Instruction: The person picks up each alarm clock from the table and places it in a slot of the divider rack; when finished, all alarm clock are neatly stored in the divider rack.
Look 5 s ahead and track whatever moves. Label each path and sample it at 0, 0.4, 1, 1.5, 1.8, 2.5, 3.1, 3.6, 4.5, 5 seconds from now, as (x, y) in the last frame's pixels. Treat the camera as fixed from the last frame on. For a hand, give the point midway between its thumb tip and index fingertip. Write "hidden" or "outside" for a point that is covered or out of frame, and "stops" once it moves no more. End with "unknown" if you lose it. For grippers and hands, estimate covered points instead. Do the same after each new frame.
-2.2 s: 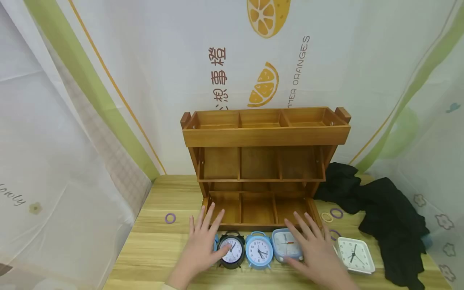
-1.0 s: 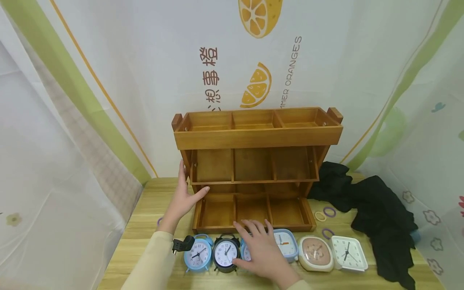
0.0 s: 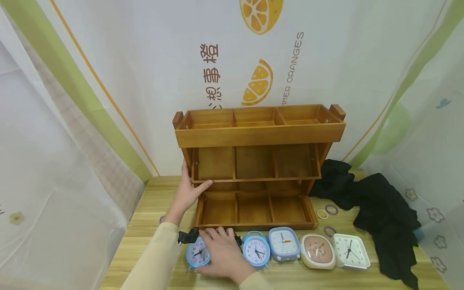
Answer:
light blue twin-bell alarm clock: (199, 253) (199, 253) (198, 252) (197, 248) (204, 237) (218, 214) (220, 207) (219, 207) stops
right hand: (194, 252) (195, 255) (194, 255) (193, 247) (200, 238) (215, 215) (217, 208) stops

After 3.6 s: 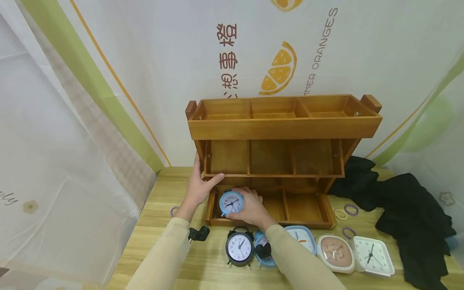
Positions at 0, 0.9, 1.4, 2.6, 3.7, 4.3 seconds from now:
right hand: (228, 204) (228, 205) (228, 205) (225, 233) (232, 250) (232, 250)

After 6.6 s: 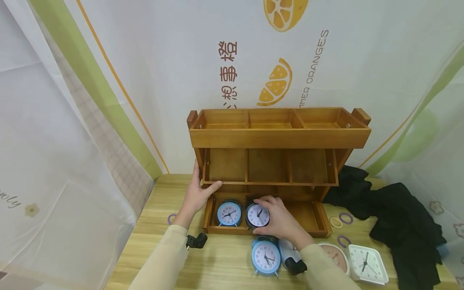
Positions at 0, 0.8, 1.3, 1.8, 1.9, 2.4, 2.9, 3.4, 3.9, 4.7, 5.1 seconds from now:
right hand: (253, 218) (259, 212) (259, 214) (260, 215) (260, 215) (260, 214) (261, 219) (259, 239) (258, 256) stops

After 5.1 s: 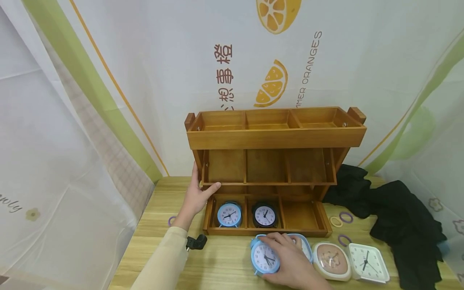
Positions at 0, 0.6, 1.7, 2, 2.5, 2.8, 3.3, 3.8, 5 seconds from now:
light blue twin-bell alarm clock: (265, 256) (271, 248) (297, 221) (301, 217) (300, 213) (301, 212) (300, 213) stops
right hand: (259, 259) (265, 250) (294, 222) (298, 219) (298, 213) (298, 213) (297, 216) (296, 216) (291, 252)

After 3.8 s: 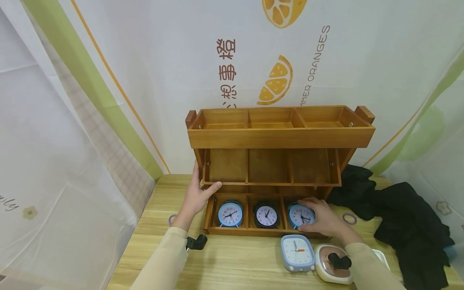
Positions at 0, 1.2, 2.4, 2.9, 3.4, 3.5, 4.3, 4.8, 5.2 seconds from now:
periwinkle rounded-square alarm clock: (298, 252) (298, 253) (288, 265) (284, 261) (278, 236) (277, 229) (247, 193) (229, 175) (224, 167)
right hand: (298, 217) (294, 254) (280, 265) (277, 261) (273, 238) (272, 232) (242, 195) (225, 176) (219, 167)

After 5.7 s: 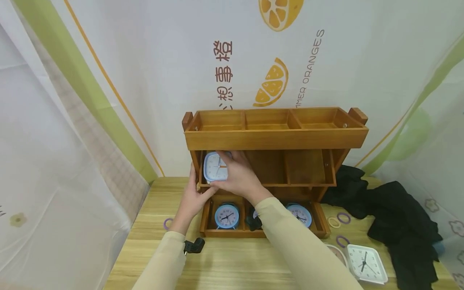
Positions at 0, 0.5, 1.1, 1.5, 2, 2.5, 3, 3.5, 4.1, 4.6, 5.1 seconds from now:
cream alarm clock with tan face: (331, 262) (331, 262) (331, 262) (331, 262) (331, 262) (329, 263) (329, 264) (327, 265) (321, 242) (312, 214) (297, 190)
right hand: (211, 165) (211, 168) (232, 183) (255, 208) (300, 239) (316, 262) (321, 266) (318, 266) (311, 244) (305, 217) (290, 193)

